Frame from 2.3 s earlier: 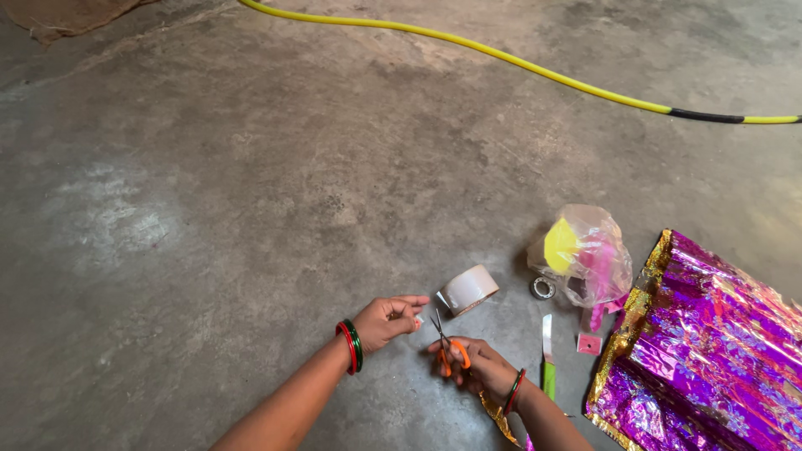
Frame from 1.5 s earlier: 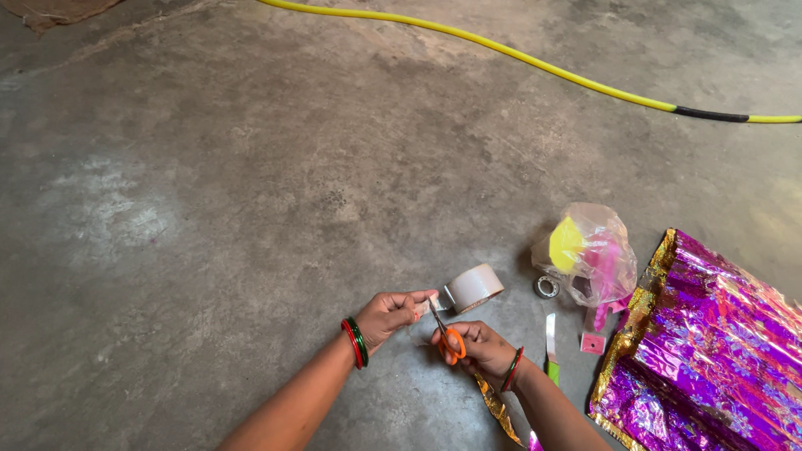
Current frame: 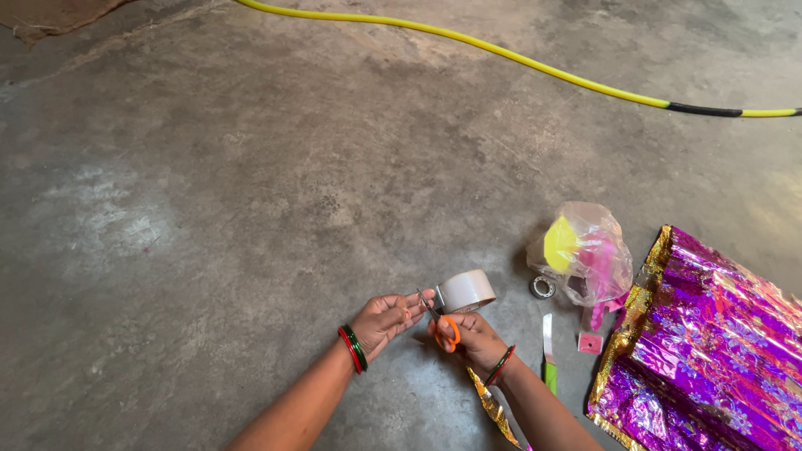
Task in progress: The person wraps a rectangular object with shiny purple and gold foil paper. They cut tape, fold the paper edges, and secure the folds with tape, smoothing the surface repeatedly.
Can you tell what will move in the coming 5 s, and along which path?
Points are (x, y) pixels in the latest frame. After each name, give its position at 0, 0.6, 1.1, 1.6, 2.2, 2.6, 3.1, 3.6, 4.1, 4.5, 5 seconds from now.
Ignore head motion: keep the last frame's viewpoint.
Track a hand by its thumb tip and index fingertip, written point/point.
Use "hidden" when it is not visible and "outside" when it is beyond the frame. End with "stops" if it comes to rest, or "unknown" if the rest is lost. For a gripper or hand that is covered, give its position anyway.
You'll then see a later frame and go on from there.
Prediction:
roll of clear tape: (465, 292) (463, 291) (450, 295) (462, 296) (459, 295) (453, 298) (444, 303) (476, 278) (467, 282) (480, 275) (476, 285)
orange-handled scissors: (441, 324) (437, 320) (440, 323) (450, 324) (444, 320) (440, 320) (459, 312) (456, 320) (481, 330) (509, 343) (454, 336)
left hand: (412, 309)/(400, 317) (408, 313)/(391, 318) (409, 290)/(403, 294) (435, 288)/(423, 289) (432, 291)/(422, 296) (424, 286)/(423, 291) (440, 286)/(443, 290) (442, 280)/(449, 286) (438, 270)/(441, 269) (470, 272)/(471, 272) (441, 292)/(436, 291)
right hand: (438, 319)/(431, 334) (437, 314)/(425, 329) (440, 319)/(428, 327) (454, 318)/(435, 329) (453, 314)/(430, 322) (440, 316)/(428, 323) (485, 305)/(446, 315) (455, 313)/(443, 314) (485, 327)/(467, 333) (506, 340)/(497, 332) (452, 337)/(439, 341)

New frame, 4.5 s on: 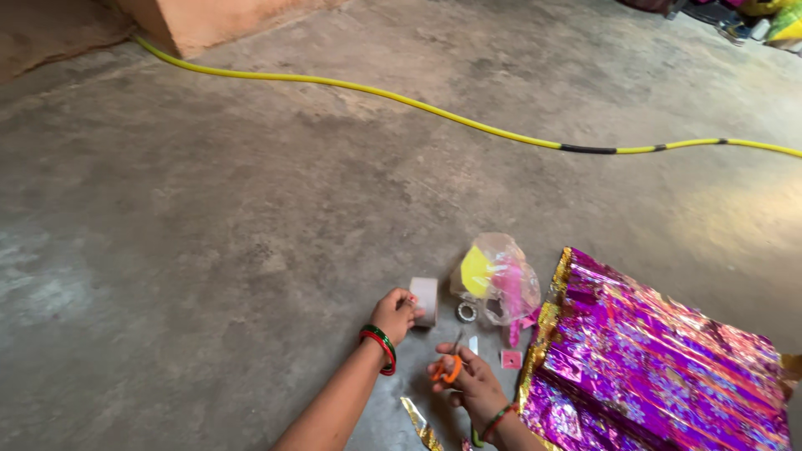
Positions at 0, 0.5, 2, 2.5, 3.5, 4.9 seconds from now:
roll of clear tape: (424, 302) (420, 311) (397, 330) (407, 321) (422, 325) (403, 330)
orange-handled scissors: (451, 361) (401, 361) (410, 337) (417, 345) (410, 358) hidden
left hand: (414, 299)/(416, 300) (388, 321)/(383, 321) (393, 312)/(382, 294) (394, 322)/(400, 317) (394, 335)/(394, 340) (387, 314)/(378, 279)
right hand: (447, 359)/(440, 352) (398, 361)/(387, 368) (422, 327)/(395, 343) (424, 327)/(404, 353) (430, 337)/(389, 354) (403, 345)/(420, 321)

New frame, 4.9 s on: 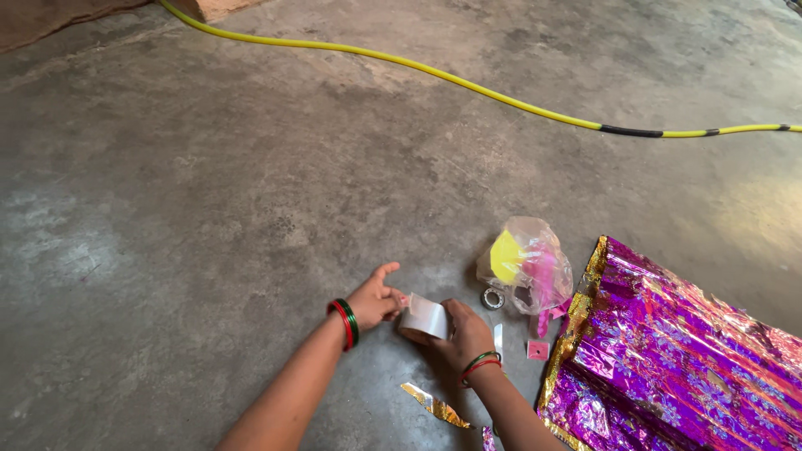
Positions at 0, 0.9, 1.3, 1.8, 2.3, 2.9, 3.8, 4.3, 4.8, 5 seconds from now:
cut piece of clear tape: (403, 302) (635, 321) outside outside outside hidden hidden hidden hidden hidden
left hand: (406, 303)/(398, 265) (620, 333)/(633, 281) (780, 423)/(772, 420) outside outside outside/(765, 426) outside/(746, 413) outside/(753, 413) outside/(759, 409) outside/(769, 415)
right hand: (423, 335)/(441, 312) (651, 316)/(642, 311) outside outside outside outside outside outside outside outside

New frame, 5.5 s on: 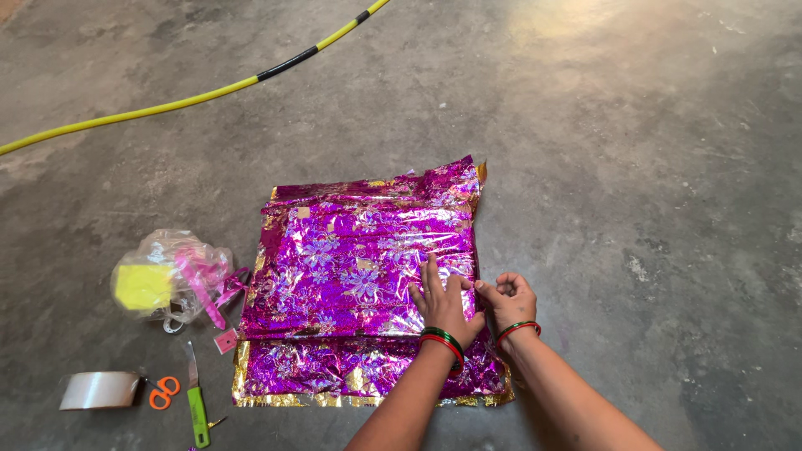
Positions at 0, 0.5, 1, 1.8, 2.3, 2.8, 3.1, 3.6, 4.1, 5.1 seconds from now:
left hand: (481, 316)/(464, 286) (479, 316)/(460, 286) (483, 313)/(462, 286) (483, 316)/(459, 286) (482, 315)/(457, 282) (483, 310)/(458, 279) (413, 286)/(389, 260) (297, 273)/(265, 281) (294, 271)/(268, 281) (433, 322)/(388, 280)
right hand: (480, 283)/(497, 280) (491, 291)/(496, 289) (481, 290)/(487, 288) (485, 282)/(477, 293) (480, 270)/(471, 293) (474, 270)/(471, 288) (476, 277)/(469, 301) (473, 268)/(461, 291) (491, 251)/(449, 289) (483, 390)/(491, 377)

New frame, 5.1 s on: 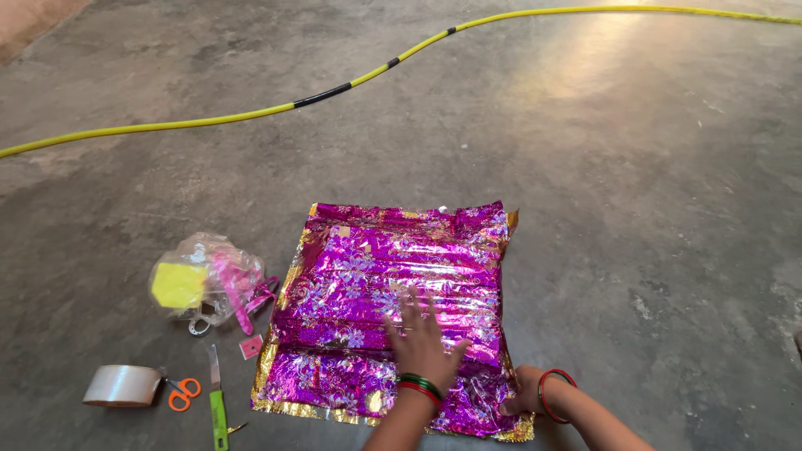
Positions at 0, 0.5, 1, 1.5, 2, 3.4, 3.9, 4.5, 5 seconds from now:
left hand: (468, 339)/(426, 297) (495, 363)/(450, 311) (427, 326)/(381, 301) (406, 324)/(363, 298) (480, 387)/(475, 354) (498, 382)/(506, 369) (493, 397)/(503, 382) (496, 365)/(488, 310) (498, 375)/(483, 310)
right hand: (505, 412)/(511, 401) (517, 344)/(537, 336) (459, 319)/(470, 276) (461, 319)/(464, 277) (505, 385)/(528, 366) (517, 397)/(528, 383) (516, 394)/(518, 385) (509, 395)/(516, 378) (498, 390)/(503, 381)

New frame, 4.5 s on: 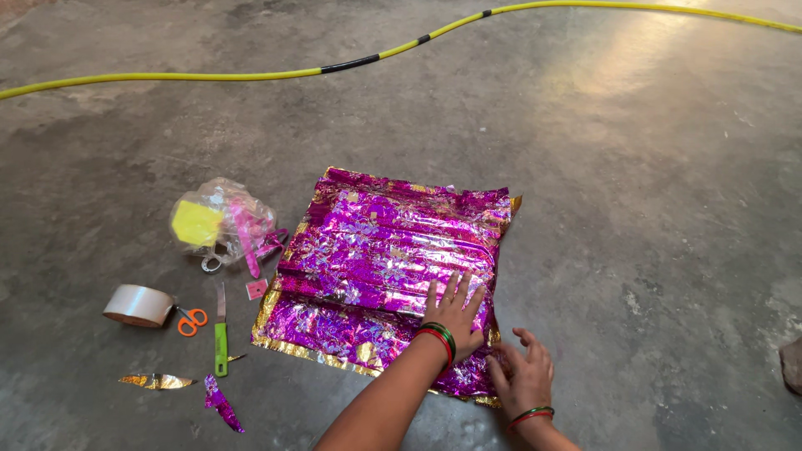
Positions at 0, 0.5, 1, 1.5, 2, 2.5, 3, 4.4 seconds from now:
left hand: (481, 333)/(481, 282) (482, 342)/(476, 281) (479, 344)/(475, 281) (485, 340)/(473, 282) (485, 350)/(474, 280) (483, 348)/(473, 279) (480, 346)/(471, 279) (433, 319)/(385, 299)
right hand: (490, 362)/(499, 348) (481, 358)/(487, 351) (474, 375)/(491, 367) (478, 383)/(484, 376) (479, 384)/(493, 380) (484, 367)/(489, 348) (474, 374)/(475, 363) (475, 272)/(473, 252)

